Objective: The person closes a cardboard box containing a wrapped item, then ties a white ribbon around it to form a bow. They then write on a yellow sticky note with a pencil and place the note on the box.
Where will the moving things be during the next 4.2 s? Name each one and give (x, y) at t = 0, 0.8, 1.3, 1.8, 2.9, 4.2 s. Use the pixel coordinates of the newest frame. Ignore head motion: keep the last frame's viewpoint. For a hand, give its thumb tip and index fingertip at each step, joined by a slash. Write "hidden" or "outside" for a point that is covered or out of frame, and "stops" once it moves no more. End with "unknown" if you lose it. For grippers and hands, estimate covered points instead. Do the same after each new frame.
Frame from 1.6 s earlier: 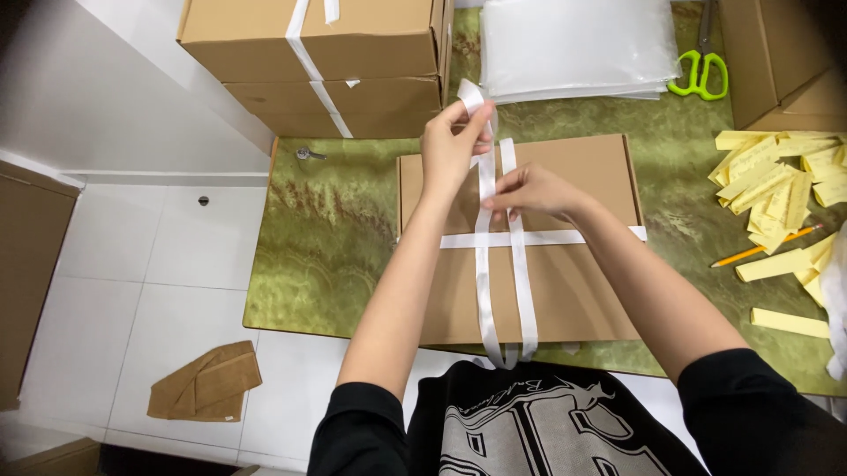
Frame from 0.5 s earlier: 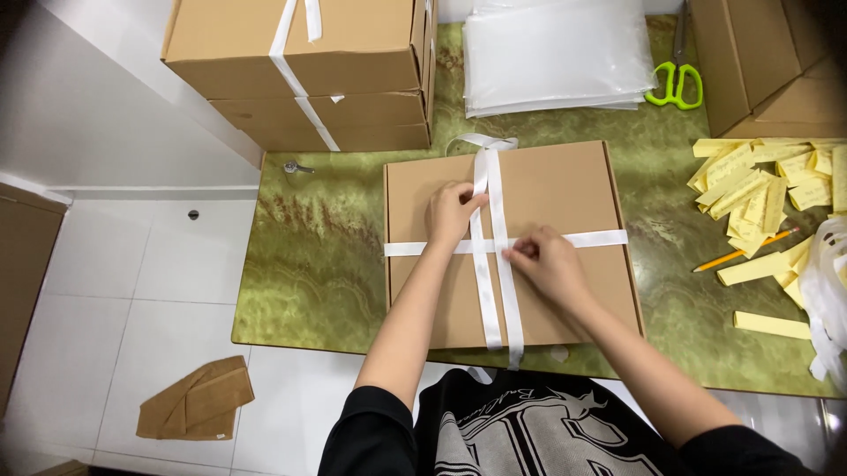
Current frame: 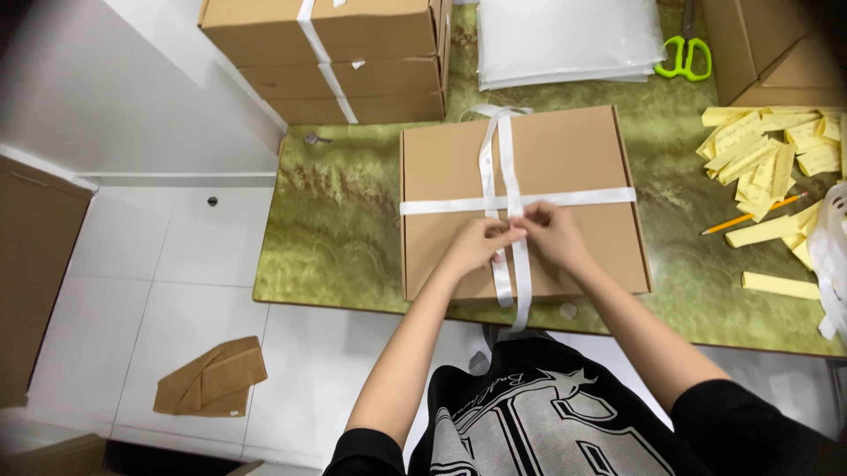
white ribbon: (500, 212) (514, 199) (500, 171) (498, 181) (500, 195) (497, 223)
left hand: (522, 233)/(511, 231) (516, 137)/(511, 133) (519, 173)/(515, 162) (514, 145)/(510, 144) (506, 213)/(503, 213) (496, 236)/(501, 231)
right hand: (511, 222)/(517, 217) (528, 218)/(521, 226) (532, 78)/(527, 90) (512, 154)/(509, 148) (516, 198)/(516, 177) (524, 274)/(513, 297)

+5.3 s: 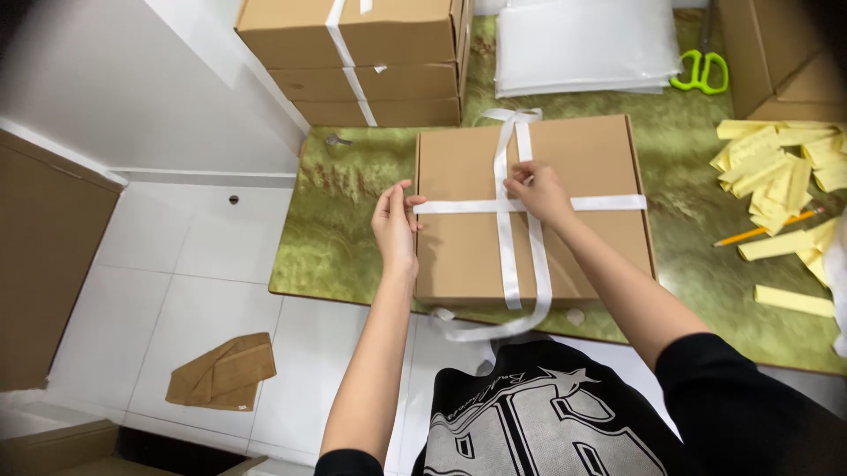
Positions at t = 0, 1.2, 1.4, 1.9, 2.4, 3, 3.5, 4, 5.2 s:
flat brown cardboard box: (529, 206) (529, 206) (529, 206) (529, 206) (524, 207) (526, 210) (526, 214) (529, 250) (525, 258)
white ribbon: (510, 205) (523, 200) (521, 200) (524, 201) (522, 211) (523, 217) (521, 217) (515, 254) (522, 268)
left hand: (399, 188)/(410, 183) (541, 237)/(523, 230) (533, 231)/(521, 232) (533, 212)/(521, 219) (498, 221)/(523, 214) (505, 226)/(523, 223) (502, 225)/(517, 218) (477, 254)/(469, 261) (519, 262)/(534, 258)
right hand: (506, 183)/(515, 169) (516, 149)/(524, 146) (511, 148)/(518, 144) (534, 142)/(544, 132) (659, 185)/(658, 175) (590, 222)/(597, 210) (570, 239)/(571, 247) (582, 263)/(578, 277) (530, 273)/(525, 286)

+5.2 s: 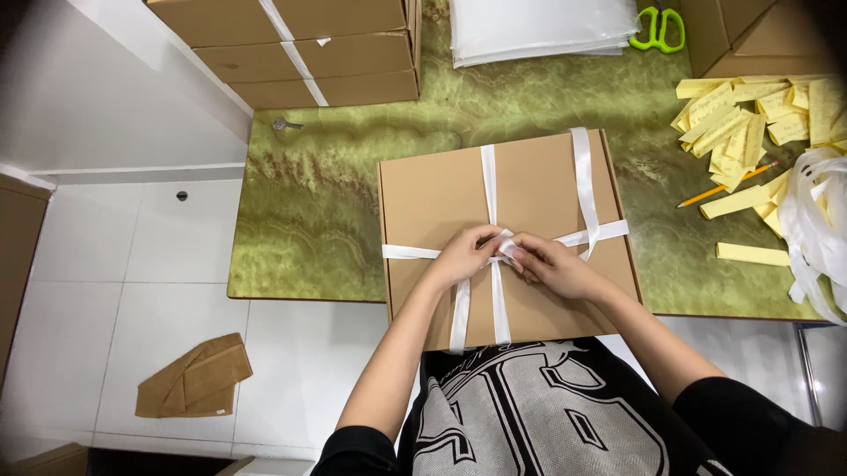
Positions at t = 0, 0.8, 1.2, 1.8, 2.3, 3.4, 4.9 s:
white ribbon: (503, 246) (496, 246) (504, 246) (527, 250) (529, 249) (510, 237) (512, 244)
left hand: (499, 239)/(513, 234) (514, 250)/(518, 234) (511, 243)/(505, 229) (507, 254)/(524, 247) (510, 241)/(523, 235) (425, 236)/(432, 218) (628, 251)/(637, 241)
right hand: (512, 251)/(508, 265) (510, 257)/(495, 256) (523, 253)/(523, 237) (543, 235)/(542, 217) (531, 235)/(521, 229) (567, 228)/(573, 228) (645, 256)/(635, 249)

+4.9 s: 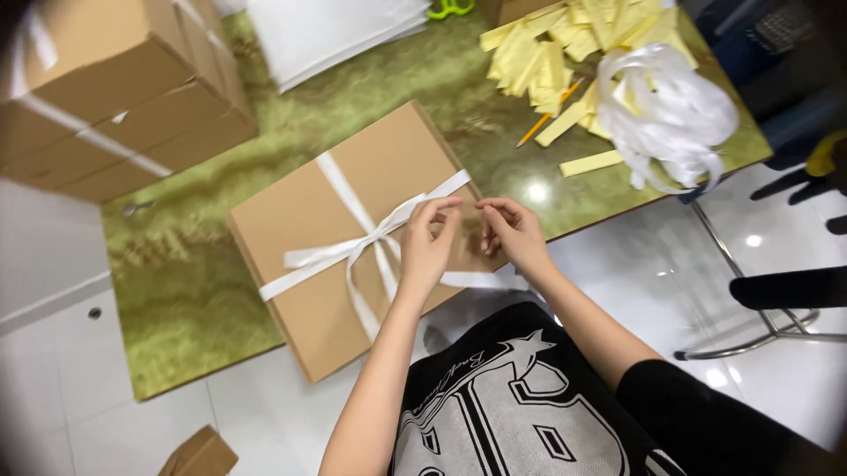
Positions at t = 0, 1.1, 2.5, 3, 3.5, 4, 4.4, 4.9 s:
yellow pencil: (551, 112) (551, 112) (565, 103) (468, 116) (457, 133) (452, 110) (451, 96) (447, 90)
folded yellow sticky note: (561, 124) (568, 121) (534, 110) (428, 170) (414, 187) (397, 156) (385, 129) (373, 129)
left hand: (457, 213)/(461, 201) (556, 138)/(546, 133) (538, 133)/(525, 131) (415, 189)/(411, 165) (394, 197)/(397, 187) (358, 161)/(359, 147) (344, 139)/(350, 130) (365, 155)/(353, 132)
right hand: (488, 209)/(480, 205) (584, 142)/(576, 139) (549, 117)/(543, 124) (449, 164)/(447, 159) (428, 187)/(433, 189) (420, 159)/(424, 164) (412, 139)/(416, 146) (413, 131)/(420, 123)

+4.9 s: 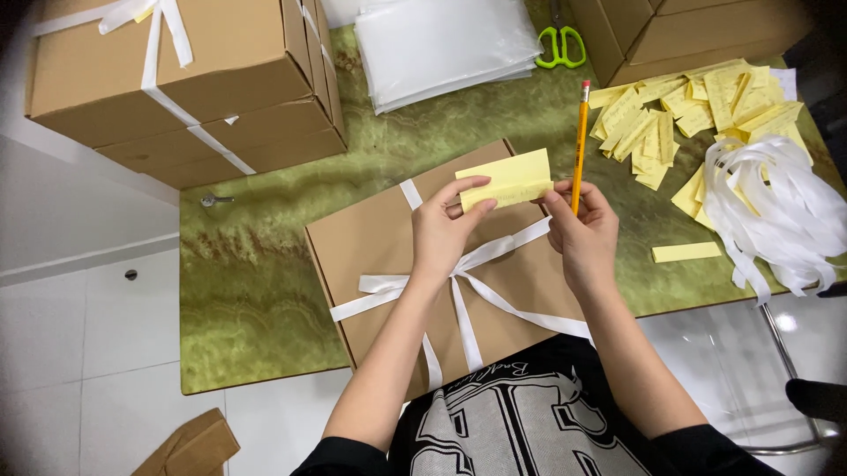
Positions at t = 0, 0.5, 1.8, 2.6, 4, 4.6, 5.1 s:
yellow pencil: (580, 149) (572, 142) (568, 152) (606, 131) (586, 132) (571, 144) (591, 137)
folded yellow sticky note: (504, 181) (497, 184) (516, 184) (512, 194) (509, 200) stops
left hand: (492, 207)/(483, 180) (482, 212)/(476, 188) (499, 209)/(479, 176) (491, 215)/(474, 190) (487, 218)/(479, 196) stops
right hand: (547, 192)/(555, 184) (543, 189)/(551, 189) (516, 195)/(518, 220) (542, 183)/(550, 196) (544, 194)/(557, 193) (533, 207)/(546, 197) (559, 201)/(557, 187)

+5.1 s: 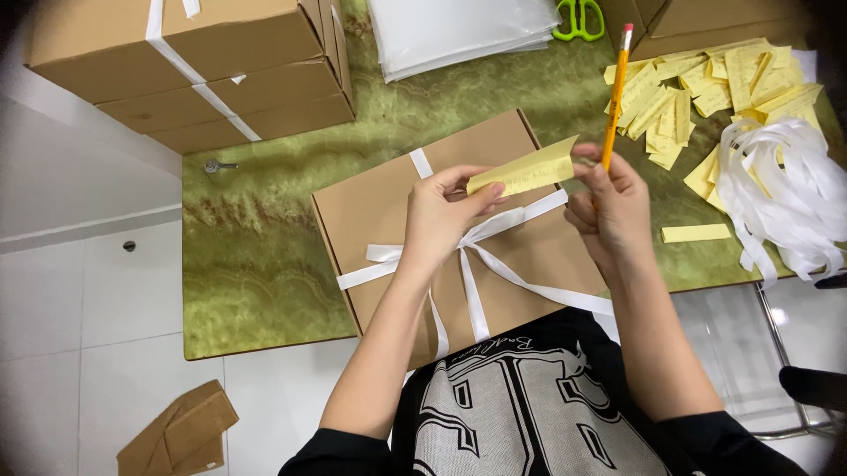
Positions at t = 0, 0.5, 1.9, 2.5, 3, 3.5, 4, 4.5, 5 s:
yellow pencil: (615, 103) (591, 121) (586, 99) (607, 97) (630, 100) (613, 129) (616, 117) (497, 183) (504, 183)
folded yellow sticky note: (523, 171) (530, 184) (517, 179) (522, 185) (536, 199) (536, 217) (532, 213) (524, 218) (516, 214)
left hand: (504, 189)/(496, 168) (509, 192)/(502, 174) (498, 195)/(493, 172) (481, 193)/(489, 176) (487, 202)/(503, 190) (500, 189)/(521, 211) (504, 209)/(513, 213) (495, 213)/(502, 223) (489, 207)/(492, 212)
right hand: (579, 168)/(577, 155) (549, 173)/(540, 195) (550, 172)/(559, 168) (562, 173)/(569, 166) (577, 187)/(573, 187) (576, 197)/(568, 197) (590, 185)/(570, 185) (517, 208)/(516, 203) (527, 202)/(527, 201)

